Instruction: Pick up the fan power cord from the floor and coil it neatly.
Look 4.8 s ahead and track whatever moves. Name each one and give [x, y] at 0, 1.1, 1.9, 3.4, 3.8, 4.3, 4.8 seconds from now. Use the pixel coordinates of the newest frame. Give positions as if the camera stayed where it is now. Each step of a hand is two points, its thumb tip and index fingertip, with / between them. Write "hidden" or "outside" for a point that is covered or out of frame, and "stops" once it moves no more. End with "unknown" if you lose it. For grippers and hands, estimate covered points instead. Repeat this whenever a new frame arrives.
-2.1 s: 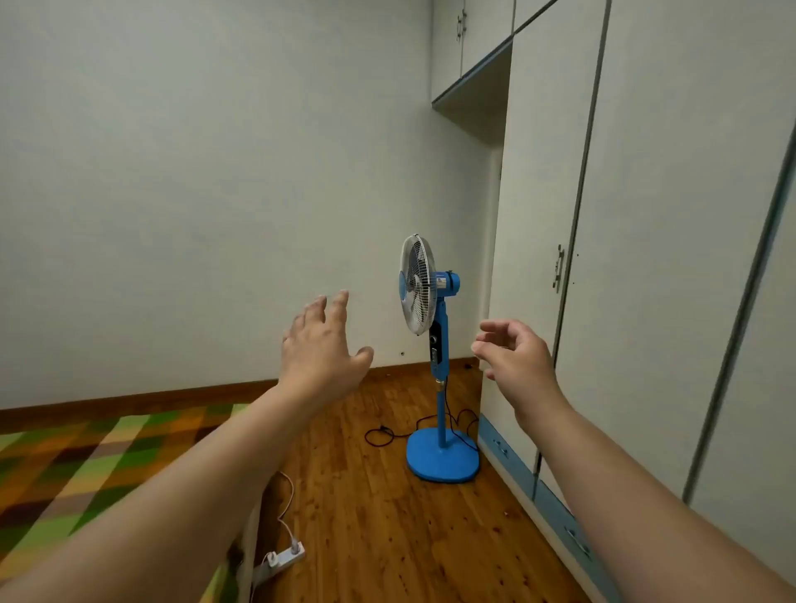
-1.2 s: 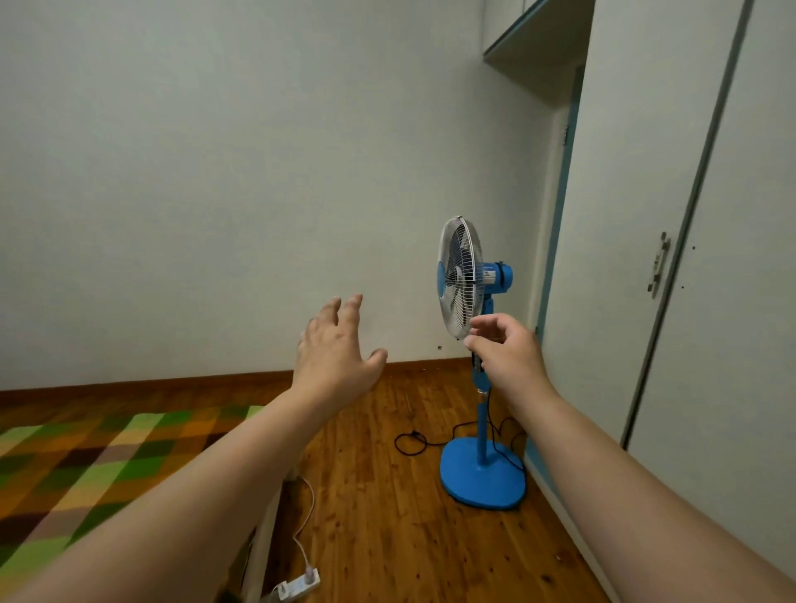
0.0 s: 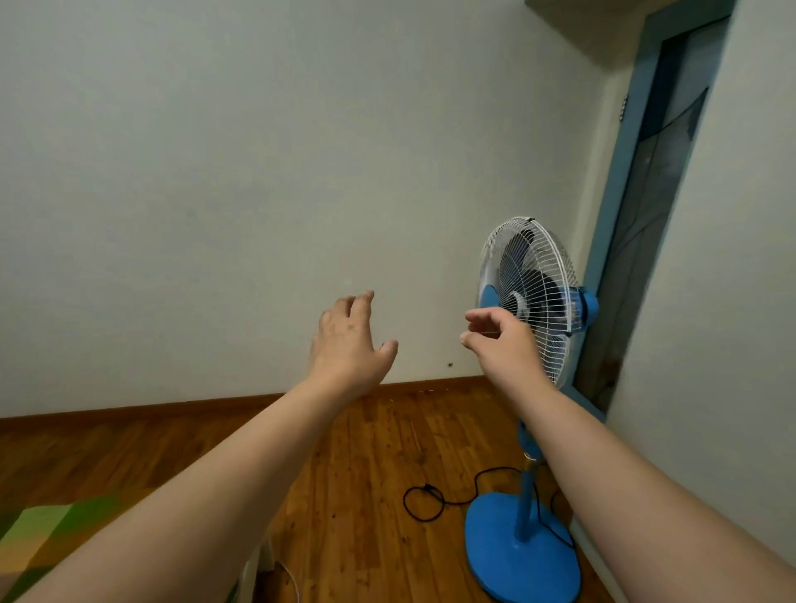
left hand: [394, 332]/[365, 283] [397, 263]/[385, 246] [407, 251]/[404, 238] [482, 264]/[492, 255] [481, 297]/[493, 292] [466, 388]/[475, 389] [454, 454]/[454, 457]
right hand: [463, 332]/[462, 312] [425, 267]/[424, 258] [428, 256]/[430, 249] [481, 272]/[489, 270] [473, 313]/[482, 313] [455, 395]/[463, 402] [448, 466]/[454, 470]

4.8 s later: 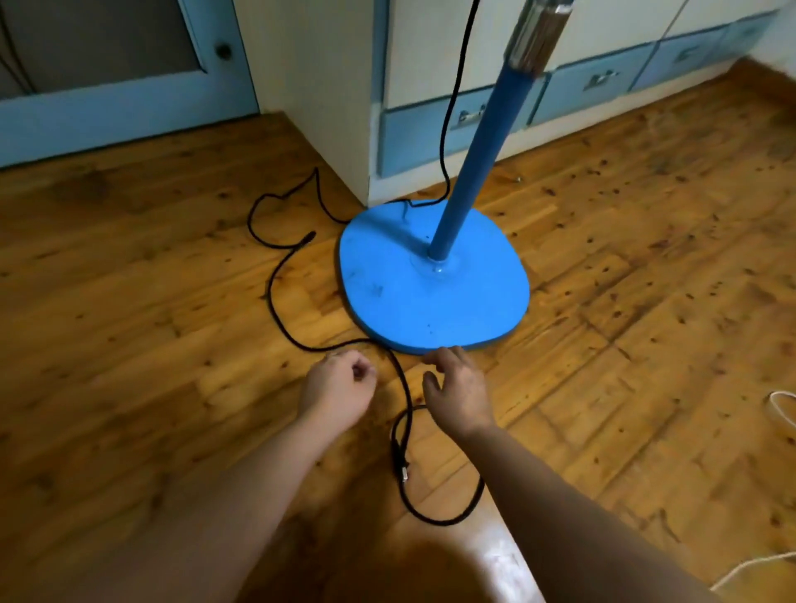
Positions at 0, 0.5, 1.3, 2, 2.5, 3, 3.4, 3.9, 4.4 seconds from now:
black fan power cord: [388, 353] [388, 353] [416, 410] [378, 367] [357, 368] [356, 373] [379, 392] [379, 375] [375, 341]
left hand: [371, 366]/[371, 370] [386, 423]/[387, 428] [392, 438]/[398, 436] [365, 378]/[384, 397] [373, 366]/[383, 368] [380, 365]/[384, 371] [388, 384]/[409, 332] [368, 356]/[379, 351] [353, 328]/[360, 322]
right hand: [426, 375]/[422, 360] [451, 429]/[451, 412] [482, 464]/[490, 454] [459, 370]/[451, 370] [435, 348]/[436, 345] [401, 351]/[405, 359] [380, 398]/[386, 386] [387, 369]/[399, 360] [396, 343]/[401, 349]

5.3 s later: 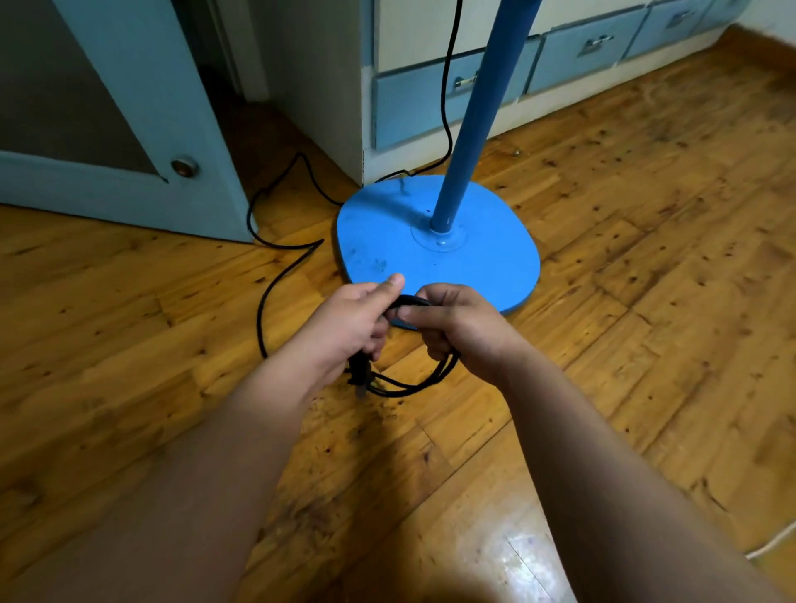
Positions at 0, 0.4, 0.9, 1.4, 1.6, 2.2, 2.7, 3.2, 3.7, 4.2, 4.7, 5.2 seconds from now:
black fan power cord: [392, 383] [376, 344] [373, 367] [369, 353] [367, 349] [365, 336] [365, 337] [371, 349] [375, 368] [371, 356] [390, 351] [337, 282]
left hand: [398, 270]/[393, 307] [325, 255]/[349, 295] [359, 268]/[381, 299] [346, 254]/[341, 294] [332, 253]/[332, 287] [308, 253]/[320, 288] [302, 262]/[322, 272] [325, 275]/[346, 301] [363, 244]/[350, 292] [331, 237]/[328, 294] [383, 293]/[365, 266] [431, 329]/[414, 312]
right hand: [396, 312]/[416, 321] [406, 295]/[410, 309] [407, 299]/[433, 310] [393, 301]/[409, 311] [385, 306]/[381, 316] [398, 286]/[379, 294] [375, 310]/[378, 283] [400, 263]/[409, 277] [385, 265]/[391, 280] [445, 243]/[402, 274] [400, 247]/[432, 281] [376, 248]/[403, 273]

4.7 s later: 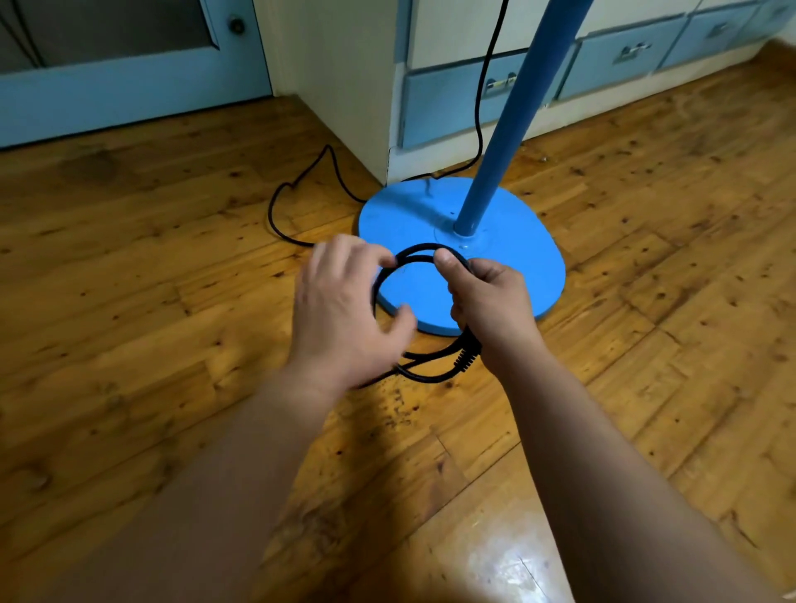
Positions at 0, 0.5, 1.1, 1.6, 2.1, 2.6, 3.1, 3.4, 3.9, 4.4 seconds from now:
black fan power cord: [417, 356] [365, 281] [367, 269] [382, 297] [394, 307] [407, 311] [396, 285] [398, 290] [411, 317] [398, 291]
left hand: [414, 295]/[396, 266] [460, 335]/[441, 316] [410, 258]/[421, 279] [359, 229]/[373, 269] [356, 259]/[354, 278] [403, 281]/[388, 306] [367, 252]/[370, 270] [384, 270]/[383, 304] [401, 283]/[411, 271] [369, 258]/[368, 240]
right hand: [434, 248]/[466, 285] [409, 248]/[436, 275] [409, 262]/[401, 269] [390, 334]/[383, 298] [426, 287]/[416, 290] [417, 296]/[418, 297] [410, 308]/[422, 307] [436, 266]/[452, 290] [408, 279]/[427, 299] [420, 301]/[422, 310]

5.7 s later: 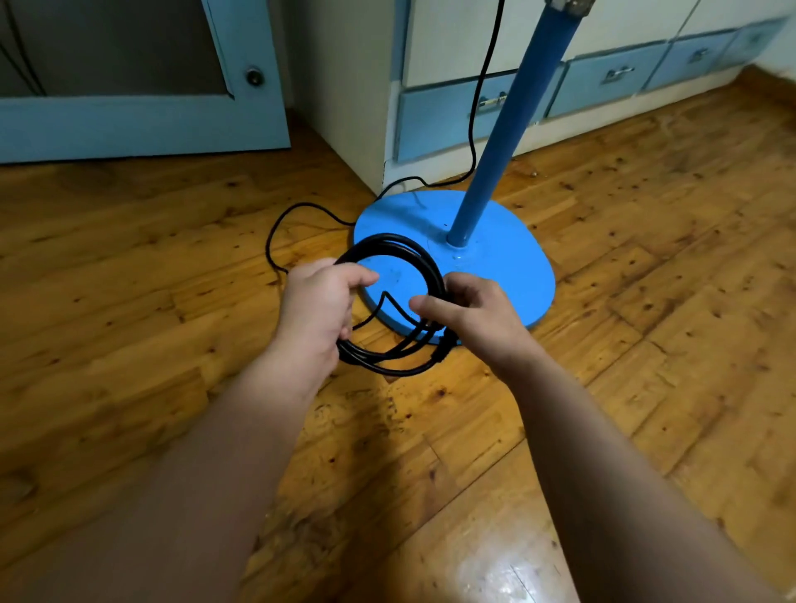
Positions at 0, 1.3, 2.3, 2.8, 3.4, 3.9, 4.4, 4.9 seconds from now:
black fan power cord: [391, 301] [412, 329] [393, 313] [398, 312] [410, 317] [402, 332] [390, 321] [399, 314]
left hand: [372, 275]/[349, 283] [395, 299]/[367, 252] [368, 276]/[366, 287] [379, 273]/[372, 278] [388, 285]/[329, 186] [389, 288]/[413, 274] [376, 275]/[384, 263] [381, 288]/[385, 286]
right hand: [405, 299]/[428, 311] [399, 289]/[424, 290] [405, 311]/[411, 309] [411, 277]/[426, 299] [410, 272]/[423, 287] [397, 303]/[416, 309] [402, 321]/[410, 340] [414, 275]/[433, 294]

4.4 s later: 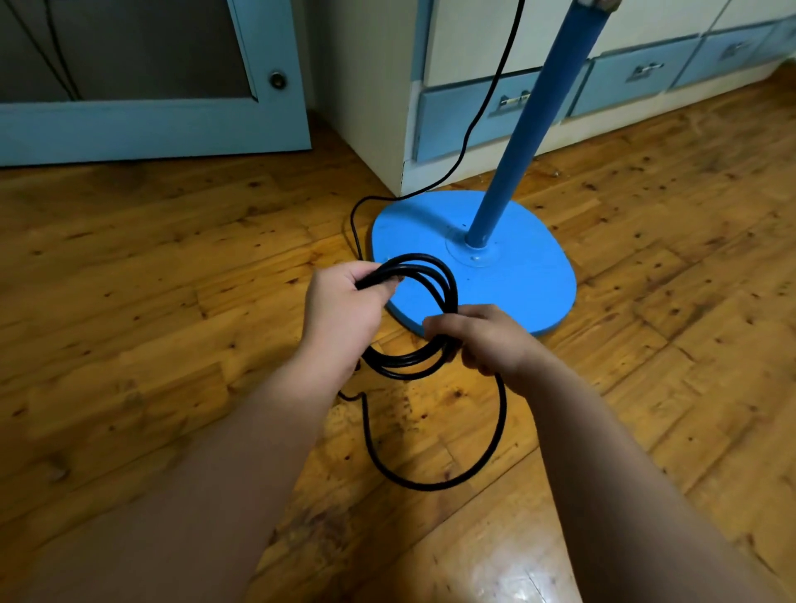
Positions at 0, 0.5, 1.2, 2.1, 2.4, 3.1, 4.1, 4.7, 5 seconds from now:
black fan power cord: [408, 321] [417, 314] [400, 356] [403, 277] [403, 280] [399, 361] [382, 331] [395, 317] [383, 310]
left hand: [395, 274]/[403, 263] [400, 288]/[404, 285] [408, 309]/[426, 277] [354, 245]/[365, 230] [361, 265]/[375, 256] [383, 305]/[420, 237] [365, 278]/[372, 280] [358, 278]/[359, 268] [344, 267]/[346, 258]
right hand: [420, 321]/[428, 340] [434, 275]/[452, 294] [394, 300]/[405, 302] [428, 305]/[398, 306] [395, 303]/[381, 306] [387, 317]/[388, 307] [418, 281]/[404, 303] [454, 266]/[454, 301] [413, 297]/[406, 310]

